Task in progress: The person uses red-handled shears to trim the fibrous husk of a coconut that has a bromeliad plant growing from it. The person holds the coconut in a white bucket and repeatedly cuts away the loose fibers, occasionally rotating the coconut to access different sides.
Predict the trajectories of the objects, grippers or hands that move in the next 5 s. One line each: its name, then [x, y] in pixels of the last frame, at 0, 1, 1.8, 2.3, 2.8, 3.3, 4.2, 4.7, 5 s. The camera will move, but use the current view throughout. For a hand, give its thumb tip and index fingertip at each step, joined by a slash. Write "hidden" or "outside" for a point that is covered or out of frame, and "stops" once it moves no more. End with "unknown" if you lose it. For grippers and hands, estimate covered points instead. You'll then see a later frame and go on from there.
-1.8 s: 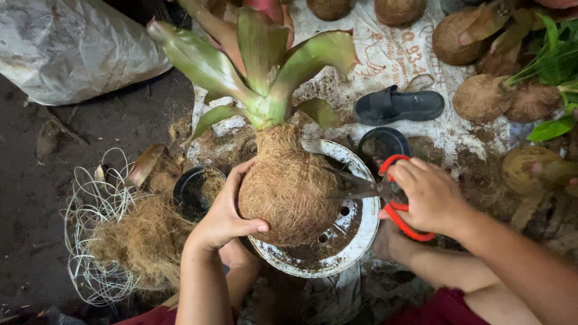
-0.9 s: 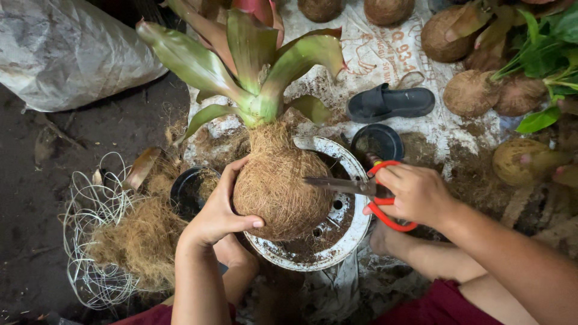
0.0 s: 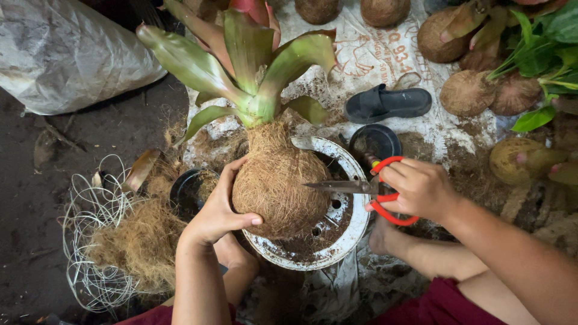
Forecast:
fibrous coconut ball with bromeliad plant: [280, 190] [284, 197] [283, 197] [282, 196] [283, 197] [280, 194] [282, 193] [289, 200] [290, 201]
red-handled shears: [370, 187] [370, 180] [368, 186] [376, 185] [360, 191] [364, 188] [360, 183] [356, 177] [359, 185]
left hand: [262, 221]/[250, 157] [266, 236]/[257, 160] [265, 235]/[256, 160] [264, 234]/[255, 160] [261, 235]/[255, 160] [258, 232]/[252, 160] [261, 232]/[255, 158] [268, 240]/[262, 160] [268, 240]/[264, 160]
right hand: [370, 207]/[385, 177] [370, 208]/[376, 164] [375, 208]/[374, 168] [379, 208]/[392, 176] [358, 217]/[370, 183] [361, 209]/[374, 182] [356, 206]/[367, 177] [359, 202]/[365, 164] [364, 207]/[374, 176]

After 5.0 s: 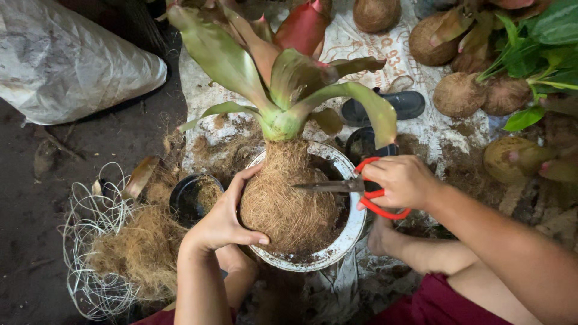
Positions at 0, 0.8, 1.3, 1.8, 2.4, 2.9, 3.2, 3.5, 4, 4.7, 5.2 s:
fibrous coconut ball with bromeliad plant: [288, 204] [285, 199] [289, 191] [275, 197] [271, 196] [273, 196] [274, 196] [272, 198] [276, 198] [282, 204] [280, 205]
red-handled shears: [356, 186] [352, 170] [354, 170] [354, 185] [352, 187] [360, 177] [354, 183] [345, 186] [348, 184] [354, 179] [352, 186]
left hand: [268, 243]/[261, 165] [263, 236]/[257, 162] [263, 213]/[259, 159] [241, 189]/[250, 167] [245, 183]/[244, 168] [246, 182]/[245, 168] [250, 182]/[242, 166] [248, 185]/[247, 169] [250, 182]/[247, 169] [254, 181]/[251, 168] [252, 184]/[255, 174]
right hand: [361, 207]/[370, 177] [344, 186]/[354, 172] [340, 179]/[346, 179] [339, 205]/[345, 199] [348, 211]/[360, 167] [353, 202]/[377, 174] [352, 209]/[361, 168] [344, 215]/[356, 174] [345, 211]/[355, 168] [354, 204]/[362, 167] [352, 212]/[368, 179]

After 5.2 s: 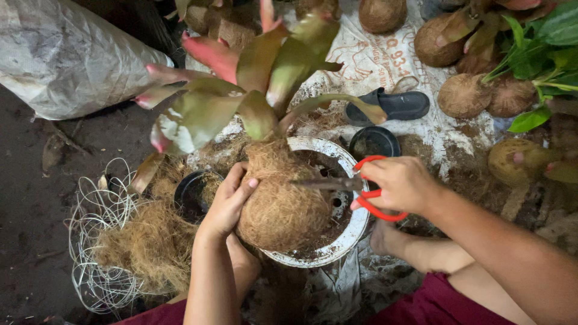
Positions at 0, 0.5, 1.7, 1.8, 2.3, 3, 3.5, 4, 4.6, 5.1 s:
fibrous coconut ball with bromeliad plant: [283, 202] [272, 198] [273, 193] [273, 193] [270, 192] [270, 190] [271, 188] [270, 186] [265, 189] [267, 194]
red-handled shears: [355, 184] [357, 207] [362, 206] [361, 204] [354, 202] [354, 195] [359, 189] [372, 178] [359, 173] [354, 162]
left hand: [255, 181]/[258, 171] [232, 180]/[244, 165] [234, 175]/[247, 164] [233, 174]/[245, 162] [232, 173]/[246, 164] [231, 174]/[242, 163] [229, 170]/[242, 162] [228, 167]/[244, 165] [222, 173]/[238, 168] [221, 177]/[237, 173]
right hand: [354, 210]/[371, 177] [350, 221]/[360, 192] [353, 222]/[366, 199] [353, 221]/[366, 193] [348, 222]/[363, 196] [347, 219]/[362, 191] [352, 213]/[371, 181] [364, 202]/[383, 169] [364, 187]/[366, 151] [346, 180]/[364, 150]

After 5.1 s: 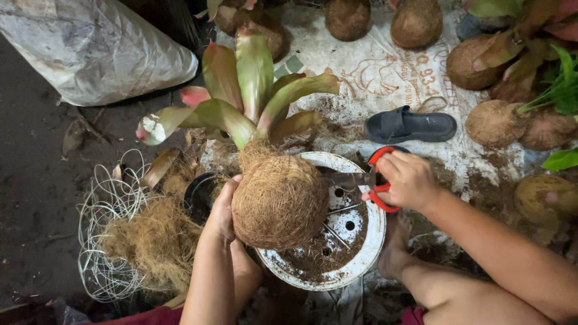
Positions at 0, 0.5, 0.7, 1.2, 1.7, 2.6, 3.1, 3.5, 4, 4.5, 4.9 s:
fibrous coconut ball with bromeliad plant: [277, 200] [280, 196] [281, 196] [280, 196] [281, 197] [295, 194] [287, 192] [284, 193] [286, 194] [299, 208] [300, 213]
red-handled shears: [370, 179] [355, 188] [368, 182] [358, 187] [355, 184] [372, 190] [373, 201] [360, 201] [422, 142] [407, 171] [392, 173]
left hand: [235, 177]/[251, 174] [238, 174]/[255, 175] [239, 175]/[256, 175] [237, 175]/[255, 177] [238, 175]/[256, 178] [264, 174]/[261, 174] [249, 171]/[262, 168] [243, 171]/[259, 171] [251, 174]/[252, 169] [285, 209]/[266, 174] [283, 218]/[263, 175]
right hand: [360, 196]/[382, 168] [348, 206]/[369, 177] [358, 201]/[384, 175] [354, 204]/[371, 174] [353, 200]/[366, 166] [367, 205]/[388, 179] [370, 202]/[382, 178] [366, 204]/[368, 184] [411, 158]/[432, 146] [406, 183]/[419, 170] [396, 185]/[405, 166]

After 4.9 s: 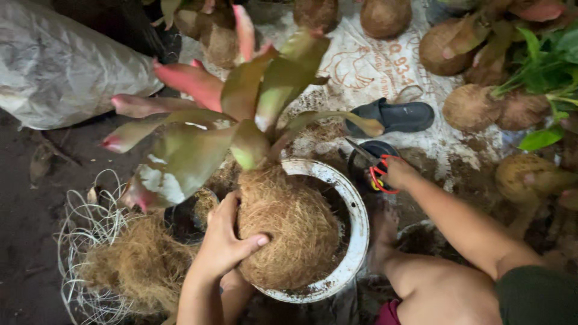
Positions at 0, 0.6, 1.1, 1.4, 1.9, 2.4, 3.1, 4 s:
fibrous coconut ball with bromeliad plant: [285, 228] [304, 220] [313, 251] [308, 246] [310, 229] [307, 241] [303, 230] [306, 221]
red-handled shears: [375, 167] [387, 155] stops
left hand: [268, 238]/[242, 193] [292, 232]/[269, 202] [297, 235]/[279, 195] [306, 223]/[282, 190] [305, 208]/[279, 182] [309, 213]/[278, 179] [296, 207]/[280, 181] [275, 211]/[272, 184]
right hand: [380, 179]/[386, 159] [311, 224]/[316, 166] [313, 262]/[306, 193] [324, 281]/[325, 245] [328, 260]/[329, 254] [308, 280]/[325, 212] [319, 247]/[326, 193] [353, 175]/[334, 166]

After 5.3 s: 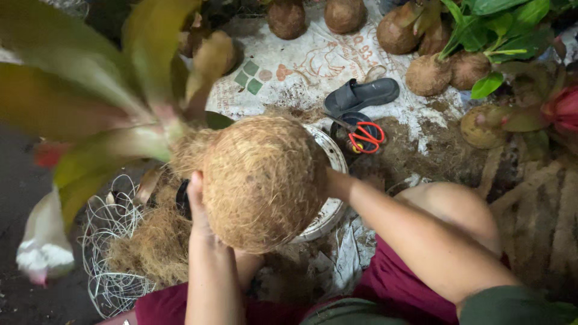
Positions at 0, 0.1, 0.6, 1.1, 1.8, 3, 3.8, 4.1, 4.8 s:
fibrous coconut ball with bromeliad plant: [260, 181] [246, 179] [201, 161] [220, 162] [285, 171] [282, 177] [281, 182] [291, 174] [295, 170]
left hand: [196, 173]/[230, 151] [181, 177]/[225, 144] [132, 175]/[166, 141] [165, 170]/[193, 142] [264, 162]/[242, 145] [240, 156]/[253, 147] [248, 159]/[256, 151] [233, 168]/[248, 154] [232, 186]/[249, 177]
right hand: [292, 183]/[283, 162] [293, 190]/[287, 179] [327, 162]/[328, 161] [380, 124]/[396, 121] [318, 152]/[315, 140] [278, 171]/[289, 134] [282, 163]/[283, 132] [287, 143]/[292, 126] [309, 121]/[295, 126]

